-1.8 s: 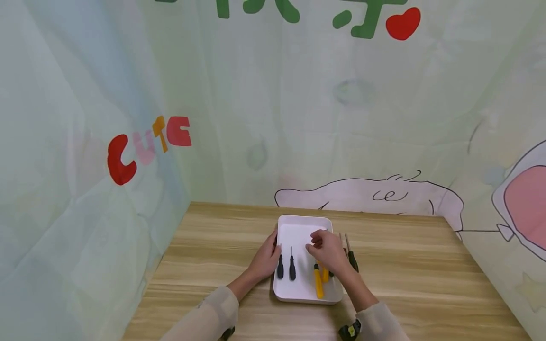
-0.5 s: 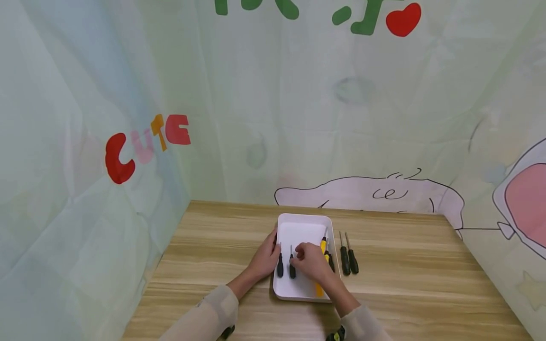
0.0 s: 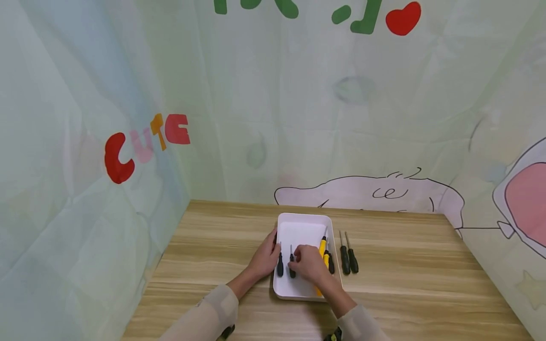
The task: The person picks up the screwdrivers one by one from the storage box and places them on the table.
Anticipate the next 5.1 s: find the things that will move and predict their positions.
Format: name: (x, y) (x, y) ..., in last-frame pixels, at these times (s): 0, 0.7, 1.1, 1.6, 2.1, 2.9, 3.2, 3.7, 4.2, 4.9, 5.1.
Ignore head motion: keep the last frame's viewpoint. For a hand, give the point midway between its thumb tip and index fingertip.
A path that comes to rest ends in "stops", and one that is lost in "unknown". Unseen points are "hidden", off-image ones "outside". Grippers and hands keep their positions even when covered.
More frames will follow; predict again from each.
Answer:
small black screwdriver: (292, 265) (292, 260) (292, 259) (292, 261) (294, 262) (300, 254) (300, 254) (308, 250) (314, 246) (323, 238) (325, 236)
right hand: (281, 259) (282, 262) (281, 261) (281, 260) (282, 259) (288, 251) (290, 251) (297, 247) (303, 244) (311, 237) (314, 235)

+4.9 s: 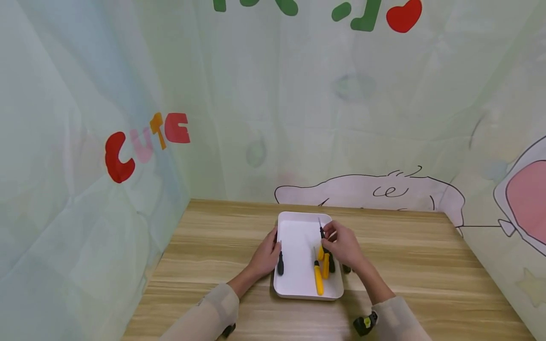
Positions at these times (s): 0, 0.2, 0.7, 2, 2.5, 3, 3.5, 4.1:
small black screwdriver: (323, 237) (325, 235) (330, 233) (344, 233) (348, 232) (352, 233) (357, 238) (360, 246)
right hand: (312, 235) (314, 234) (318, 231) (332, 228) (336, 229) (340, 232) (346, 236) (349, 244)

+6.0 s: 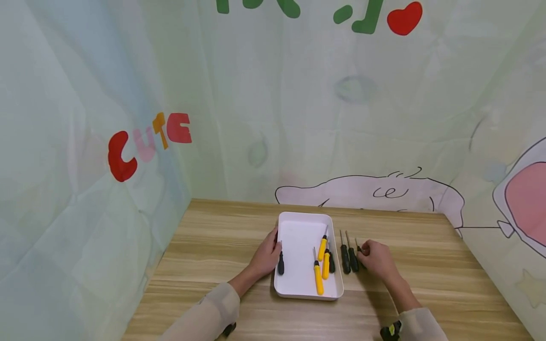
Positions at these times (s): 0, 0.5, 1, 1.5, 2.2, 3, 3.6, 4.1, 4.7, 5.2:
right hand: (349, 250) (348, 242) (338, 237) (324, 233) (303, 236) (288, 243) (281, 250) (274, 254) (270, 257) (269, 258)

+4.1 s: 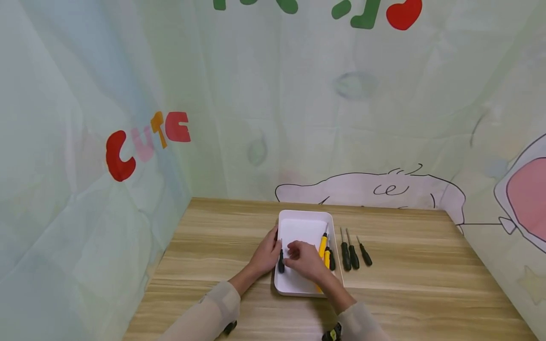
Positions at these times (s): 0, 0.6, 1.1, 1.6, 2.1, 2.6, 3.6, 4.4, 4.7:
small black screwdriver: (282, 260) (282, 260) (280, 263) (281, 265) (286, 259) (294, 253) (302, 247) (313, 243) (317, 241)
right hand: (275, 253) (270, 255) (269, 256) (269, 258) (276, 254) (283, 248) (292, 242) (302, 237) (306, 236)

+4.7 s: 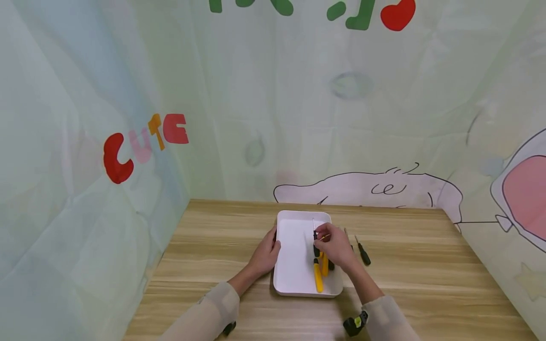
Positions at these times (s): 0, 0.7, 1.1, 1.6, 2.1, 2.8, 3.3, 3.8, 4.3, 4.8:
small black screwdriver: (316, 241) (321, 239) (326, 237) (333, 240) (338, 242) (347, 242) (355, 241) (364, 241) (369, 244) (371, 248)
right hand: (304, 236) (310, 234) (315, 233) (322, 235) (326, 237) (335, 238) (343, 238) (351, 238) (356, 241) (359, 245)

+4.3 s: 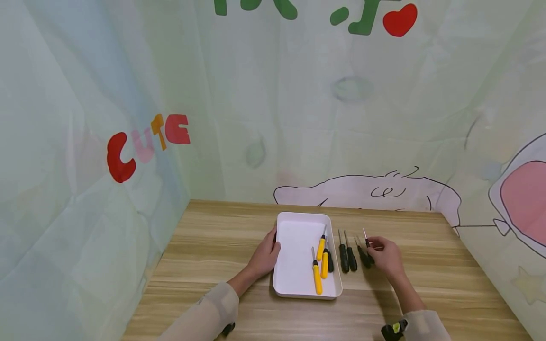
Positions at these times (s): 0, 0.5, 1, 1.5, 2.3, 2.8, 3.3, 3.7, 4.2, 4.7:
white rectangular storage tray: (306, 256) (306, 256) (306, 256) (306, 256) (306, 256) (305, 255) (304, 254) (300, 252) (294, 252) (293, 252)
right hand: (356, 243) (358, 247) (358, 249) (359, 247) (349, 235) (337, 233) (322, 234) (313, 235) stops

